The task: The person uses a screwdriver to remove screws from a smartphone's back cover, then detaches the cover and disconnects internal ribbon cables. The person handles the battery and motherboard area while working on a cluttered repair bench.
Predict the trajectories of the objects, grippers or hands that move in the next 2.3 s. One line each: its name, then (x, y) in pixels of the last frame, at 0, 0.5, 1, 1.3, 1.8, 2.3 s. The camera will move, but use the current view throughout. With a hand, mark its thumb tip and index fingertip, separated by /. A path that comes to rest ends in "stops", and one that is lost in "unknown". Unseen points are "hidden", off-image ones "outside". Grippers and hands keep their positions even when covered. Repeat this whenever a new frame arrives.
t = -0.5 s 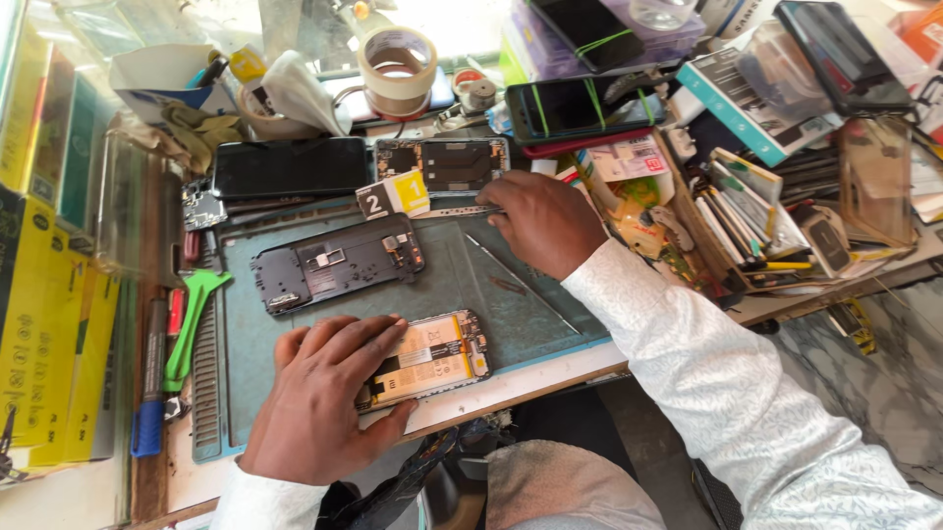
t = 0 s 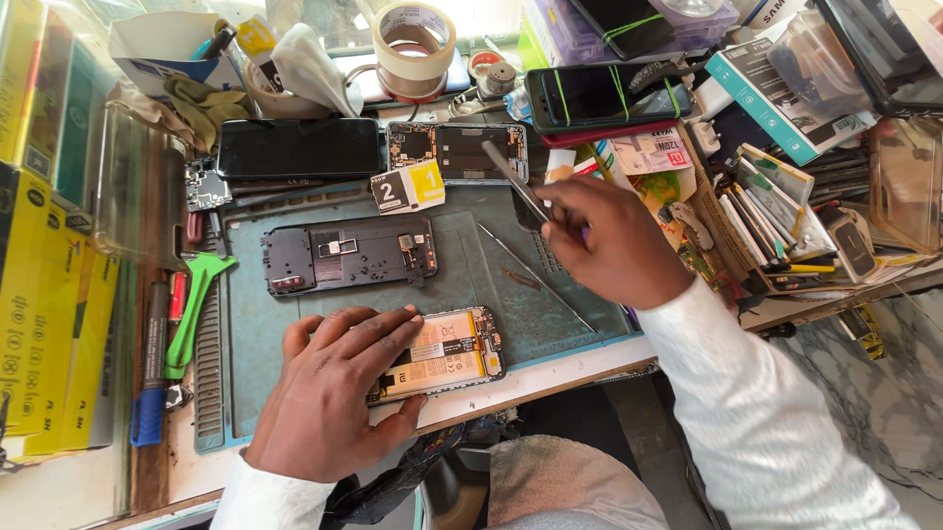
metal tweezers: (523, 187) (568, 272) (563, 271) (574, 267) (576, 293) (577, 306)
opened smartphone with exposed orange battery: (424, 355) (426, 354) (424, 351) (428, 351) (434, 357) (437, 376)
left hand: (415, 403)/(412, 316) (417, 408)/(411, 311) (451, 407)/(411, 290) (458, 411)/(420, 289) (487, 413)/(459, 301) (481, 448)/(461, 322)
right hand: (547, 233)/(537, 198) (535, 298)/(539, 281) (527, 298)/(531, 281) (538, 289)/(543, 269) (542, 313)/(547, 293) (541, 328)/(554, 306)

